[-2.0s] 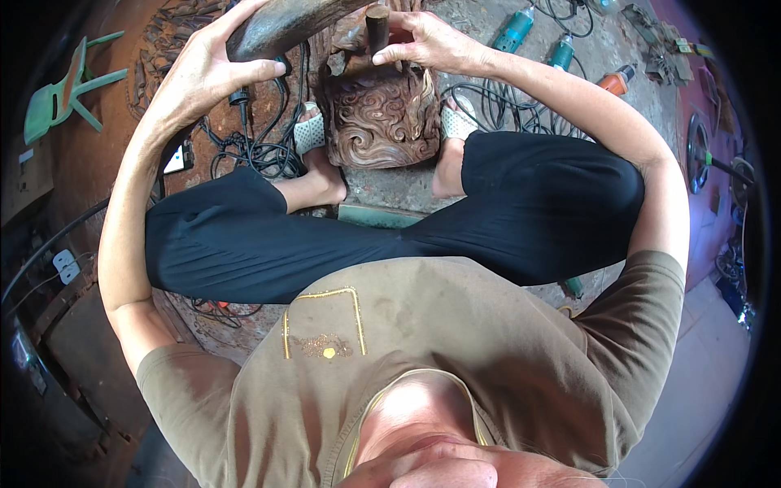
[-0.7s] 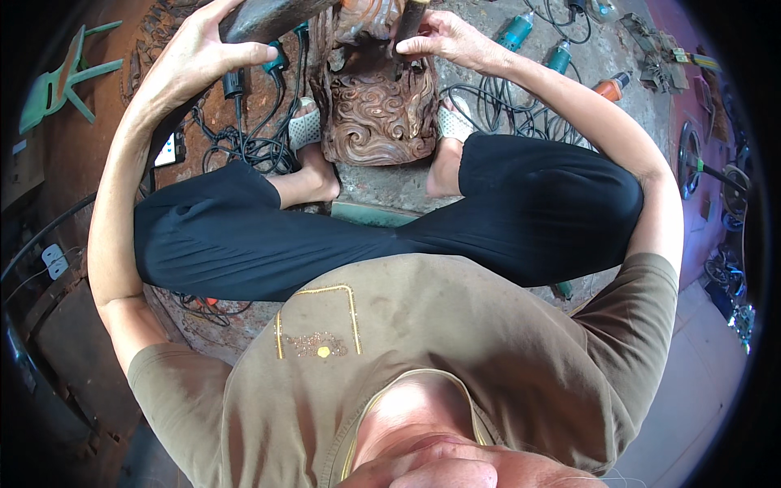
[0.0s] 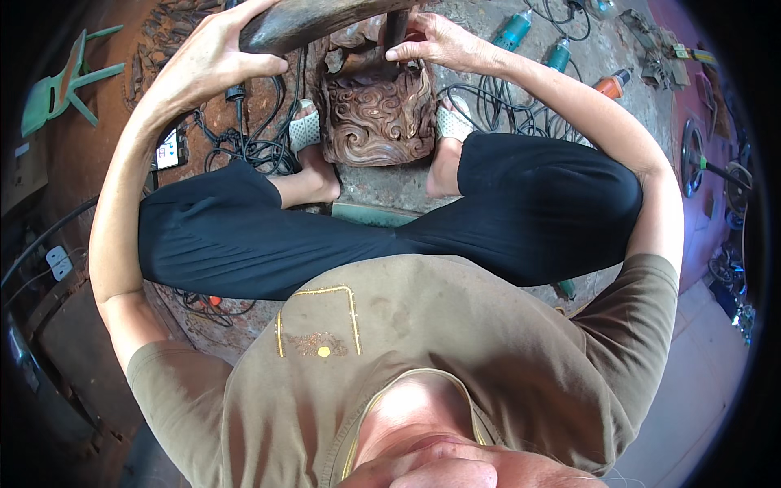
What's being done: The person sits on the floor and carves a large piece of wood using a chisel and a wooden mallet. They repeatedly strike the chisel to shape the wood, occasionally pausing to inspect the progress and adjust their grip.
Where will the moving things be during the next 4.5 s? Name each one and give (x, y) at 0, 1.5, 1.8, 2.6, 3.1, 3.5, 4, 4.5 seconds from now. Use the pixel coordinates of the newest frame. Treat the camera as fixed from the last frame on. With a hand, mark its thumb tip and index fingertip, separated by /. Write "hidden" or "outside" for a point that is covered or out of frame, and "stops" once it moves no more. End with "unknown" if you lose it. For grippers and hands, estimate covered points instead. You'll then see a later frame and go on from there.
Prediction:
long wooden mallet: (256, 34) (250, 39) (227, 38) (178, 23) (157, 72) (264, 126) (274, 118) (133, 61)
wood-handled chisel: (395, 32) (396, 29) (402, 28) outside outside outside outside outside
left hand: (287, 70)/outside (283, 66)/outside (268, 65)/outside (197, 6)/outside (169, 46)/(168, 47) (279, 113)/(258, 104) (298, 114)/(259, 93) (172, 61)/outside
right hand: (389, 54)/(380, 24) (390, 54)/(377, 30) (398, 55)/(384, 40) outside outside outside outside outside

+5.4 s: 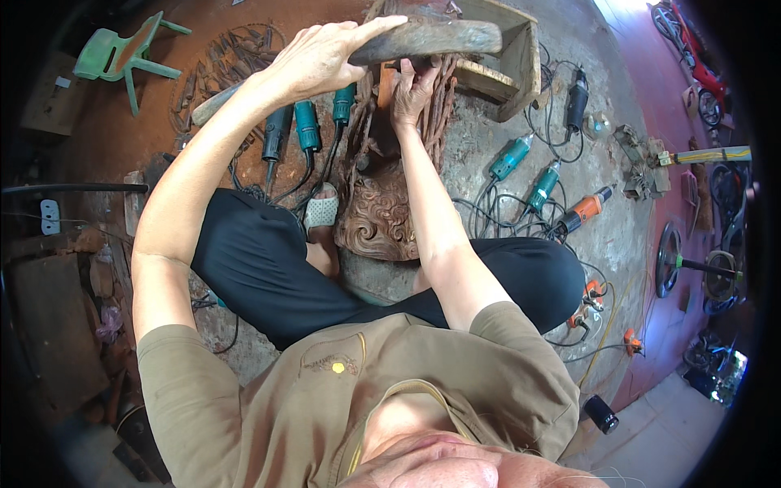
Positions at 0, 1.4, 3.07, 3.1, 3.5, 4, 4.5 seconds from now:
long wooden mallet: (356, 51) (346, 48) (315, 66) stops
left hand: (352, 62)/(402, 17) (334, 57)/(389, 14) (314, 85)/(352, 30) (315, 87)/(351, 29) (316, 89)/(351, 30) (320, 88)/(352, 31) (313, 85)/(347, 28)
right hand: (405, 60)/(427, 50) (400, 57)/(422, 41) (395, 71)/(408, 49) (398, 70)/(412, 47) (405, 64)/(412, 42) (405, 57)/(414, 43) (392, 65)/(406, 41)

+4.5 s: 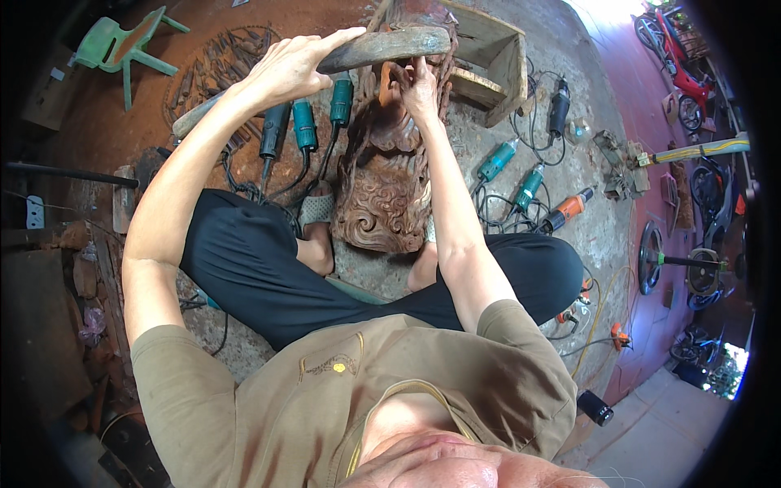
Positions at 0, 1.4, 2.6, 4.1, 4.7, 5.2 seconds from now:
long wooden mallet: (326, 60) (317, 68) (266, 57) (383, 37) (376, 37) (345, 30)
wood-handled chisel: (406, 71) (382, 70) (465, 46) (445, 58) (464, 56) (455, 62)
left hand: (325, 77)/(362, 27) (309, 94)/(342, 38) (290, 55)/(280, 50) (383, 60)/(416, 11) (384, 57)/(413, 8) (355, 55)/(371, 3)
right hand: (392, 67)/(406, 45) (376, 79)/(386, 56) (452, 41)/(462, 41) (425, 46)/(439, 45) (447, 49)/(454, 50) (438, 52)/(446, 53)

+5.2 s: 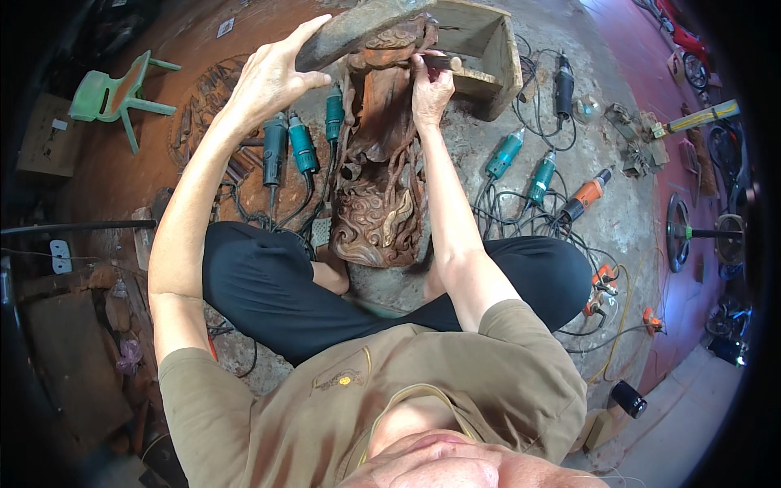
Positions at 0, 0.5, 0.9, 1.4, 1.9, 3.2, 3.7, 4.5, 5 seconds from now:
long wooden mallet: (305, 59) (291, 70) (319, 79) (342, 101) (330, 111) (318, 122) (325, 120) (316, 119) (317, 115)
wood-handled chisel: (436, 62) (422, 74) (414, 77) hidden hidden (415, 85) (405, 83) (404, 80) (396, 78)
left hand: (321, 83)/(325, 24) (307, 88)/(311, 27) (330, 101)/(347, 39) (337, 118)/(373, 66) (319, 125)/(361, 77) (307, 129)/(354, 91) (312, 118)/(360, 87) (305, 134)/(349, 84) (304, 126)/(349, 81)
right hand: (416, 56)/(425, 54) (403, 73)/(417, 67) (395, 77)/(412, 69) (399, 76)/(406, 66) (390, 81)/(393, 69) (397, 81)/(405, 70) (391, 84)/(398, 71) (390, 83)/(399, 73) (385, 81)/(391, 70)

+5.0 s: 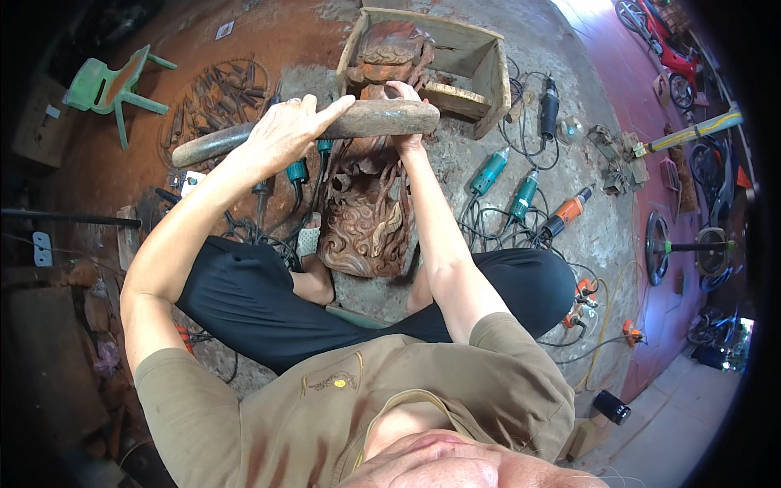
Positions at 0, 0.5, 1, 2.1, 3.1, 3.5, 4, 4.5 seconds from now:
long wooden mallet: (317, 123) (314, 129) (306, 136) (246, 92) (307, 176) (320, 172) (340, 167) (331, 167)
wood-handled chisel: (393, 93) (395, 96) (397, 100) (413, 59) (361, 66) (348, 76) (354, 77) (355, 72)
left hand: (303, 133)/(351, 92) (298, 142)/(341, 97) (291, 149)/(335, 106) (286, 81)/(254, 35) (330, 178)/(288, 155) (343, 167)/(304, 150) (360, 165)/(323, 147) (353, 162)/(321, 145)
right hand: (381, 95)/(389, 85) (374, 105)/(380, 94) (383, 98)/(390, 83) (391, 69)/(399, 69) (366, 77)/(356, 58) (356, 86)/(340, 66) (351, 86)/(338, 67) (359, 85)/(351, 64)

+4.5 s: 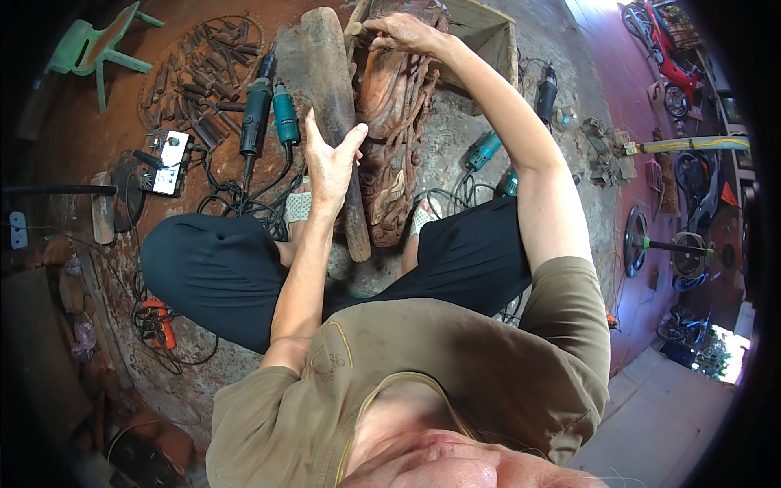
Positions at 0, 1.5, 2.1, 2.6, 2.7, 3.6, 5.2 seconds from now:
long wooden mallet: (338, 128) (339, 130) (337, 132) (350, 133) (350, 133) (347, 133) (363, 138)
wood-handled chisel: (366, 34) (361, 38) (367, 37) (386, 33) (382, 39) (406, 31) (399, 32)
left hand: (364, 125)/(327, 105) (365, 129)/(327, 109) (365, 132)/(328, 109) (375, 137)/(344, 115) (376, 137)/(340, 112) (375, 139)/(328, 112) (393, 147)/(357, 113)
right hand: (369, 48)/(362, 26) (365, 50)/(357, 30) (369, 51)/(358, 28) (393, 40)/(376, 24) (391, 42)/(371, 26) (410, 40)/(397, 23) (404, 42)/(395, 26)

